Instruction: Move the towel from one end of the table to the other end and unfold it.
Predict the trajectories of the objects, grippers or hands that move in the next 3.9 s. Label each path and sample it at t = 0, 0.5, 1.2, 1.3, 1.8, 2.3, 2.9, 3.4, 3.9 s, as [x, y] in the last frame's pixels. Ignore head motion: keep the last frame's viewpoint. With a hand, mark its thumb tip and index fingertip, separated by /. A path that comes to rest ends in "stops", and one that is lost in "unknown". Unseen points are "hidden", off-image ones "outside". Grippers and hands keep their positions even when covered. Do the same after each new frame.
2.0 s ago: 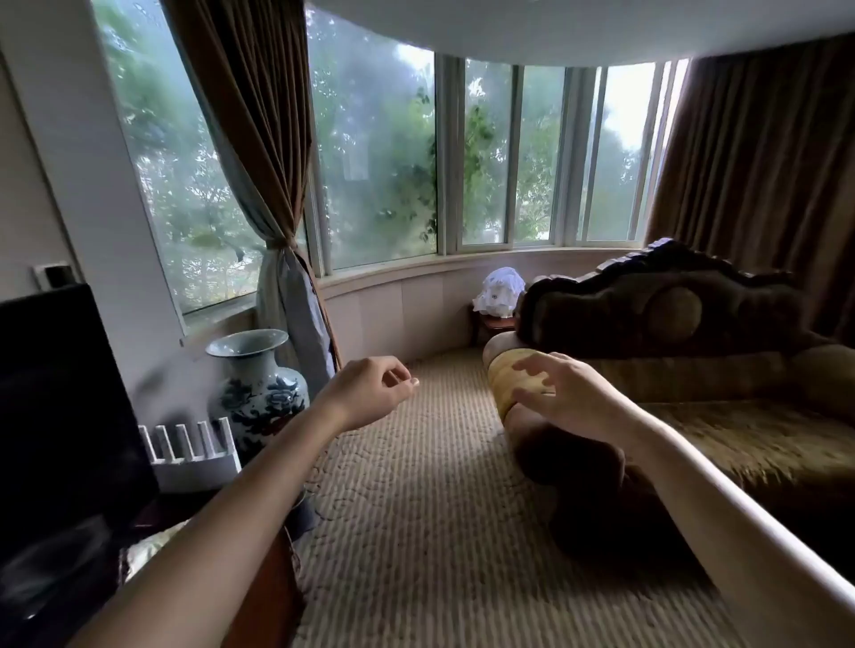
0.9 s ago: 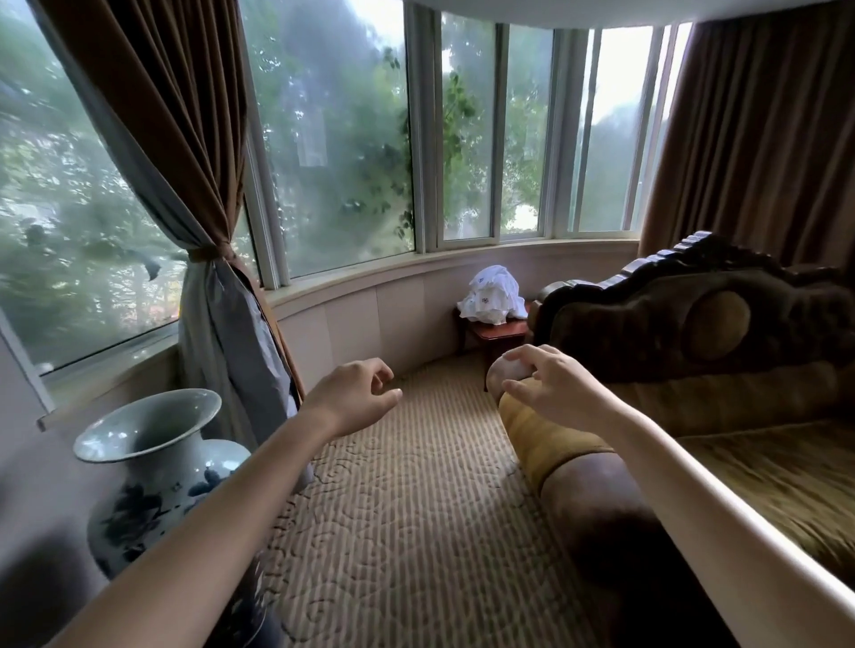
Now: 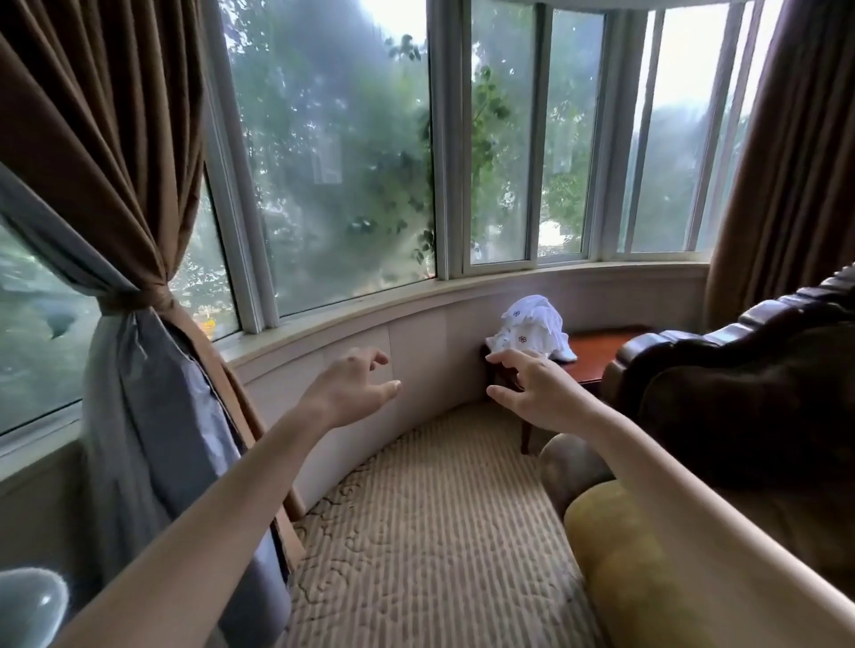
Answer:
left hand: [399, 382]/[386, 359] [410, 311]/[405, 300] [452, 275]/[447, 269] [456, 276]/[451, 271] [477, 271]/[476, 270] [512, 279]/[512, 278] [530, 281]/[528, 281] [516, 280]/[515, 280] [514, 292]/[512, 294]
right hand: [485, 387]/[485, 355] [462, 315]/[464, 300] [493, 282]/[494, 274] [495, 284]/[496, 278] [509, 277]/[512, 272] [542, 281]/[545, 278] [571, 275]/[572, 273] [553, 276]/[553, 275] [547, 285]/[547, 285]

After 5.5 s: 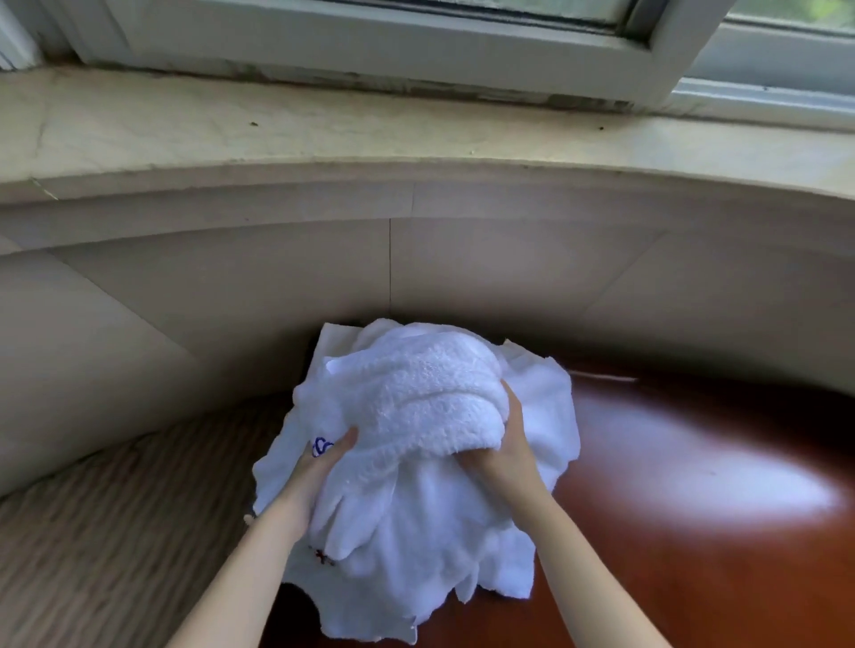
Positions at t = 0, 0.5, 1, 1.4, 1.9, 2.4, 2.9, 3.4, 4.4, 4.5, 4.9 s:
white towel bundle with purple flower: [407, 421] [542, 463] [680, 506] [646, 523] [665, 510] [665, 510] [665, 510] [665, 510] hidden hidden hidden
white towel bundle with red flower: [394, 581] [394, 581] [394, 581] [394, 581] [394, 581] [427, 436] [436, 470] [633, 477] [666, 505] stops
crumpled white towel bundle: hidden hidden hidden hidden hidden hidden hidden [432, 475] [432, 475] [432, 475] [419, 462]

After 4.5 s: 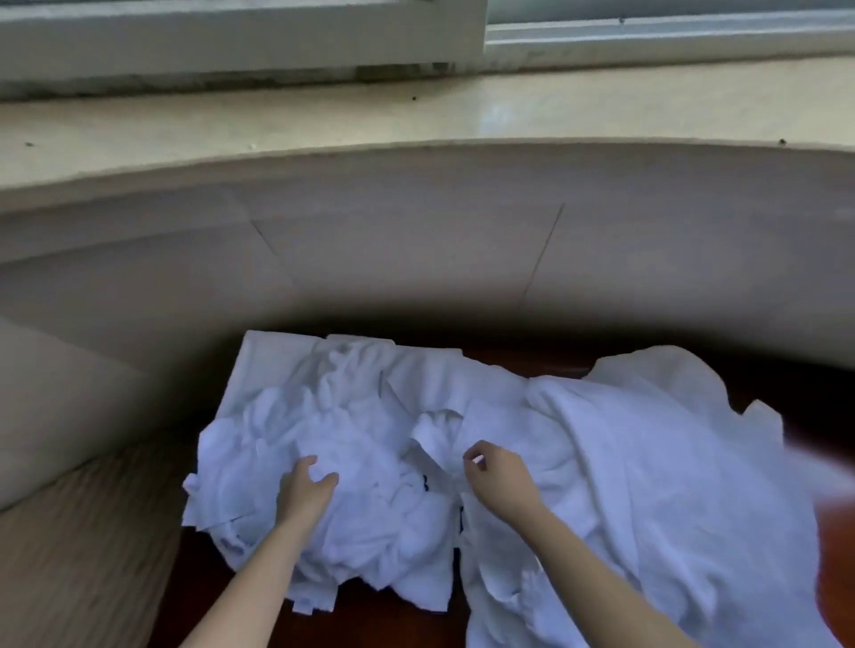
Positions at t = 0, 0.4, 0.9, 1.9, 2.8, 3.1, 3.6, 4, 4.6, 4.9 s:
crumpled white towel bundle: [327, 481] [321, 474] [352, 546] [625, 521] [662, 498] [652, 500] [661, 493] stops
left hand: [334, 476]/[315, 461] [285, 450]/[249, 416] [339, 524]/[340, 529] [561, 481]/[463, 439] [586, 441]/[578, 438] [544, 462]/[542, 480] [501, 525]/[503, 526] [412, 590]/[414, 591] [429, 612]/[431, 608] [429, 525]/[439, 515]
right hand: [472, 456]/[466, 462] [334, 479]/[393, 445] [378, 562]/[390, 540] [658, 479]/[707, 429] [636, 452]/[683, 412] [628, 445]/[676, 406] [668, 573]/[735, 548] outside outside/[564, 608] [545, 586]/[515, 527]

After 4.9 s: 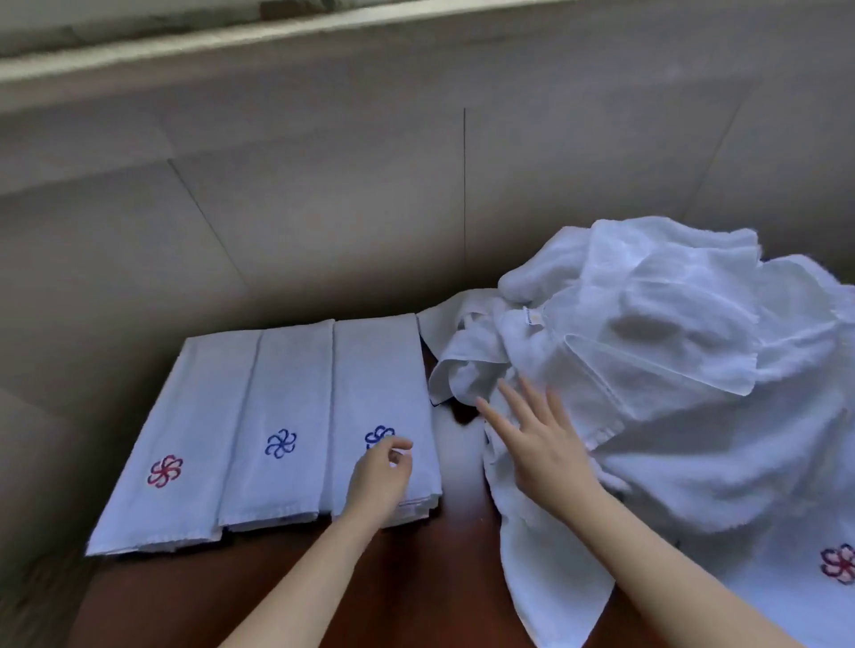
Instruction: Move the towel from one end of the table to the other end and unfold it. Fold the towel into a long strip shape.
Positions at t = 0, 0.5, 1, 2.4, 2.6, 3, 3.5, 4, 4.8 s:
white towel with red flower: hidden [596, 447] [628, 444] [551, 524] [523, 533] [539, 580] [486, 605] [477, 573] [429, 601]
left hand: [402, 459]/[413, 449] [399, 455]/[395, 445] [368, 539]/[356, 491] [384, 546]/[412, 552] [345, 603]/[355, 584] outside/[358, 594] outside/[141, 641] outside outside
right hand: [547, 479]/[495, 419] [409, 438]/[412, 425] [554, 505]/[542, 477] [615, 564]/[611, 557] [476, 640]/[474, 600] [482, 636]/[480, 610] outside/[452, 644] outside outside

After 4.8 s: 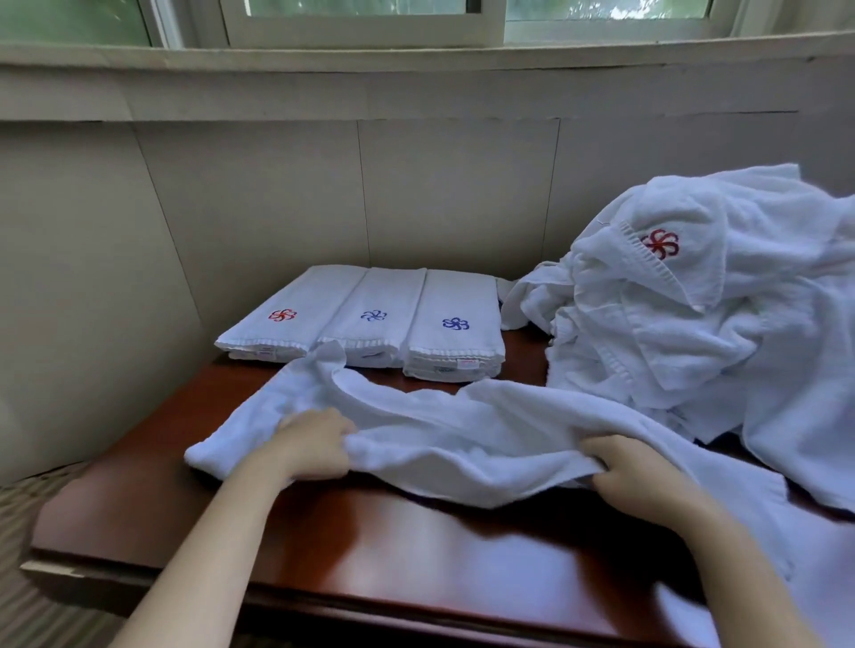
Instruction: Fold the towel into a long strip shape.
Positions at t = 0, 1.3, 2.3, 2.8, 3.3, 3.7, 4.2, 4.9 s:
white towel with red flower: [481, 441] [461, 494] [455, 497] [479, 496] [448, 495] [453, 499] [457, 514] [447, 513]
left hand: [338, 456]/[346, 454] [448, 453]/[445, 421] [353, 426]/[319, 401] [126, 477]/[89, 484] [115, 418]/[112, 412] [148, 440]/[127, 427] [368, 410]/[375, 367] [387, 390]/[406, 370]
right hand: [579, 468]/[583, 484] [611, 456]/[607, 472] [525, 442]/[522, 409] [418, 453]/[412, 419] [350, 478]/[350, 477] [394, 471]/[392, 443] [539, 471]/[534, 435] [551, 412]/[545, 417]

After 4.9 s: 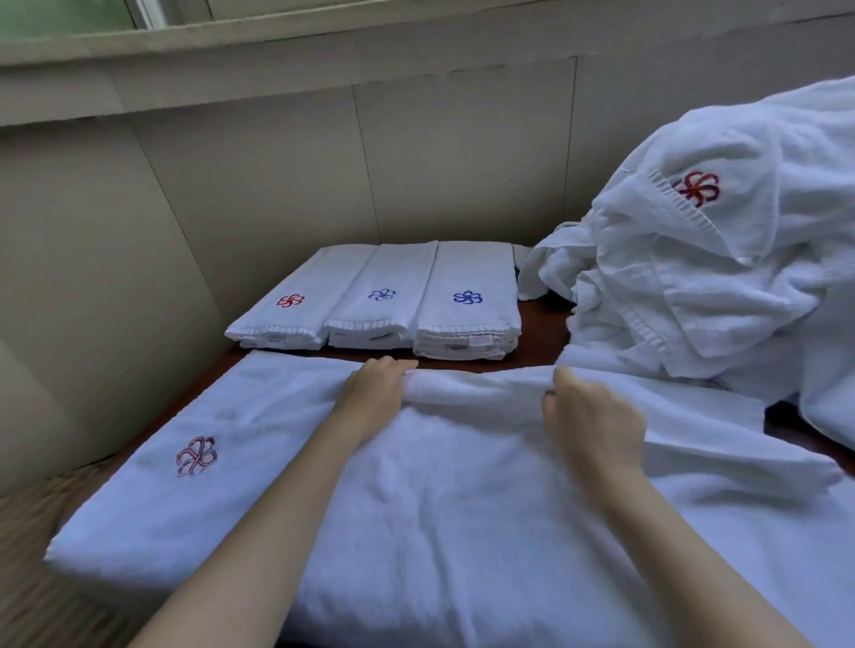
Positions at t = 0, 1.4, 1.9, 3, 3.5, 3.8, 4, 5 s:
white towel with red flower: [461, 501] [450, 509] [452, 511] [440, 463] [444, 471] [405, 479] [403, 481] [409, 492]
left hand: [394, 374]/[414, 351] [221, 371]/[218, 383] [153, 461]/[118, 440] [196, 437]/[193, 418] [388, 409]/[363, 393] [346, 409]/[332, 383] [402, 410]/[392, 382] [517, 424]/[503, 442]
right hand: [570, 391]/[564, 396] [538, 389]/[569, 413] [518, 443]/[558, 459] [591, 431]/[592, 396] [619, 400]/[657, 353] [756, 413]/[775, 399] [702, 441]/[712, 420] [751, 389]/[744, 367]

